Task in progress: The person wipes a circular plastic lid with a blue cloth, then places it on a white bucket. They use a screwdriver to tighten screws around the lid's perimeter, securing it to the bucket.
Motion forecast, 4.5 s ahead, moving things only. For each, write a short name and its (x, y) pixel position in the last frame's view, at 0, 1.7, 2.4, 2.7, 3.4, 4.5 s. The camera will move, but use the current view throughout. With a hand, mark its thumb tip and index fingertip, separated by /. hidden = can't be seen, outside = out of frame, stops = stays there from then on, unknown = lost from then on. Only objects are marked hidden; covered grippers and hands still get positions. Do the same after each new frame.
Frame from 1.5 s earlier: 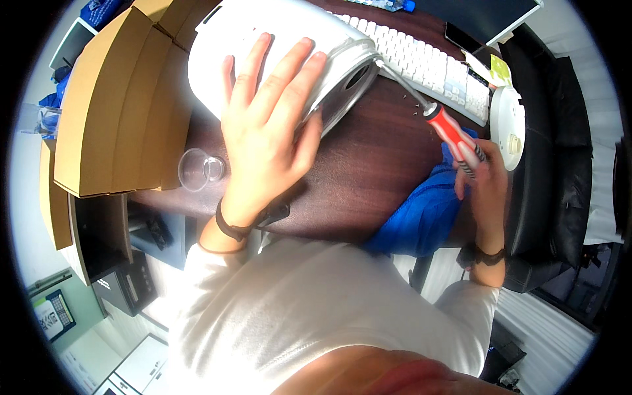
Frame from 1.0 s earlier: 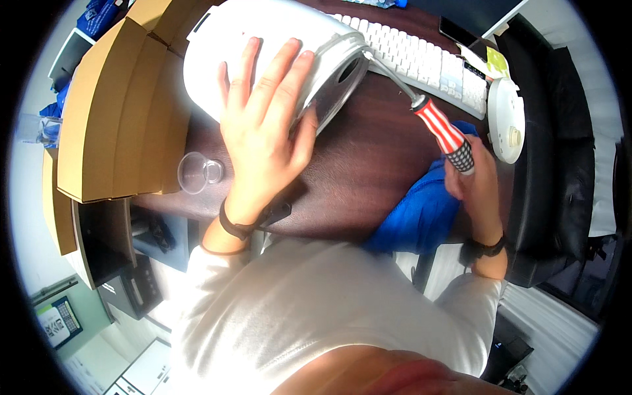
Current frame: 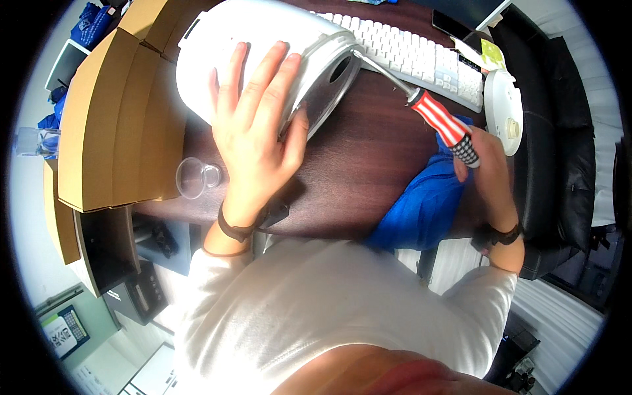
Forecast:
flag-patterned screwdriver: (421, 101) (419, 101) (418, 102) (405, 135) (429, 101) (418, 99)
right hand: (470, 131)/(452, 135) (468, 113)/(438, 127) (464, 123)/(441, 130) (442, 148)/(454, 129) (474, 140)/(485, 122) (447, 132)/(459, 117)

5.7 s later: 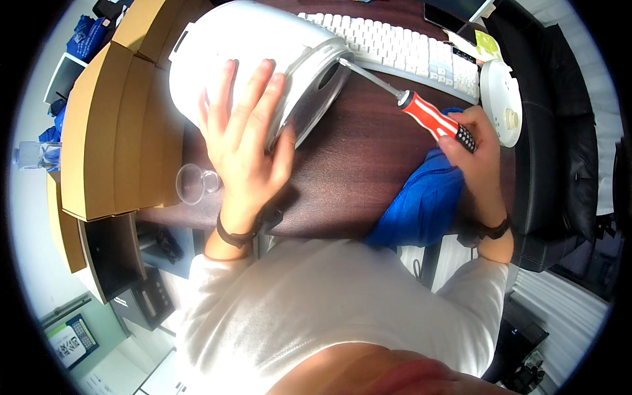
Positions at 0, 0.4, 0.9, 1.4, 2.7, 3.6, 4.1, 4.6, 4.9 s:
white bucket with lid: (259, 73) (262, 72) (265, 76) (263, 79) (265, 87) (265, 85) (255, 90) (257, 80) (259, 80)
flag-patterned screwdriver: (411, 103) (404, 102) (394, 108) (412, 118) (392, 145) (383, 138) stops
left hand: (277, 121)/(280, 73) (277, 119)/(283, 71) (277, 114)/(276, 70) (267, 115)/(264, 77) (261, 118)/(230, 91) (264, 132)/(212, 99) (260, 134)/(206, 107) (249, 128)/(198, 99) (252, 151)/(225, 135)
right hand: (437, 138)/(449, 121) (450, 117)/(434, 139) (433, 146)/(429, 125) (436, 149)/(437, 130) (413, 173)/(416, 151) (395, 145)/(405, 113) (401, 107)/(403, 98) (408, 108)/(410, 105) (393, 124)/(394, 121)

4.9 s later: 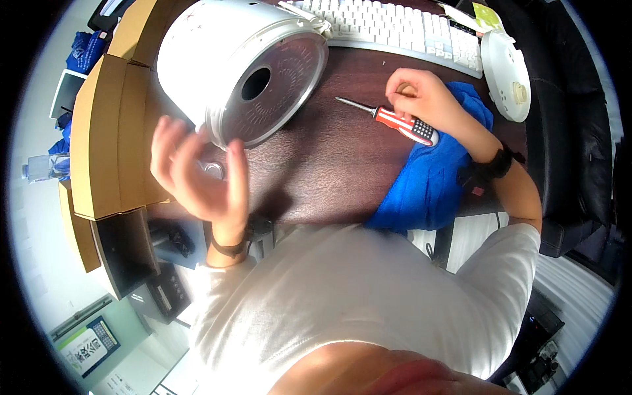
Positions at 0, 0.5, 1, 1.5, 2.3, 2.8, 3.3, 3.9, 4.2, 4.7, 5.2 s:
flag-patterned screwdriver: (386, 117) (386, 117) (386, 118) (386, 118) (407, 119) (407, 121) (407, 124) (408, 131) (409, 126) (400, 93) (382, 86)
small metal screw: hidden (357, 117) (355, 106) (343, 100) (343, 99) (341, 100) (342, 101) (346, 105) (343, 96) (319, 50) (299, 45)
left hand: (238, 141)/(206, 128) (353, 127)/(354, 111) (350, 111)/(349, 102) (337, 100)/(341, 101) (336, 101)/(342, 100) (334, 99)/(339, 98) (336, 100)/(341, 100) (339, 105)/(344, 101) (333, 103)/(340, 92) (253, 111)/(223, 77) (248, 82)/(231, 44)
right hand: (390, 102)/(390, 98) (364, 113)/(361, 116) (363, 106)/(353, 108) (399, 134)/(406, 116) (422, 135)/(425, 115) (420, 137)/(424, 117) (420, 140)/(424, 119) (426, 137)/(426, 149) (442, 145)/(421, 136) (438, 130)/(415, 96) (420, 121)/(397, 92)

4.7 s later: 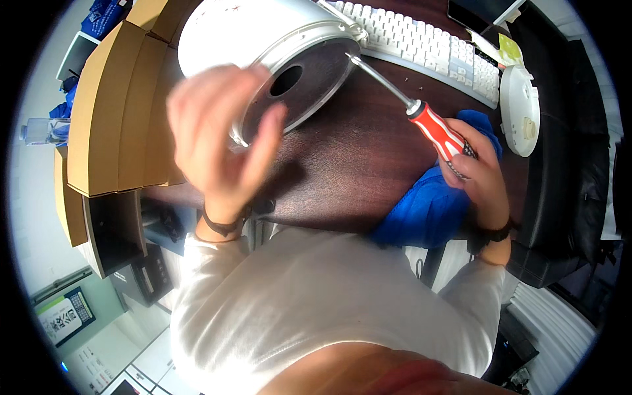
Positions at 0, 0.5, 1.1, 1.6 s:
flag-patterned screwdriver: (420, 114) (403, 103) (401, 100) (409, 88)
small metal screw: (348, 55) (328, 46) (327, 43) (334, 40)
left hand: (282, 110)/(261, 69) (277, 76)/(267, 34) (274, 76)/(268, 33) (283, 74)/(271, 32)
right hand: (453, 158)/(436, 120) (439, 147)/(420, 114) (427, 149)/(445, 112) (459, 115)/(446, 101)

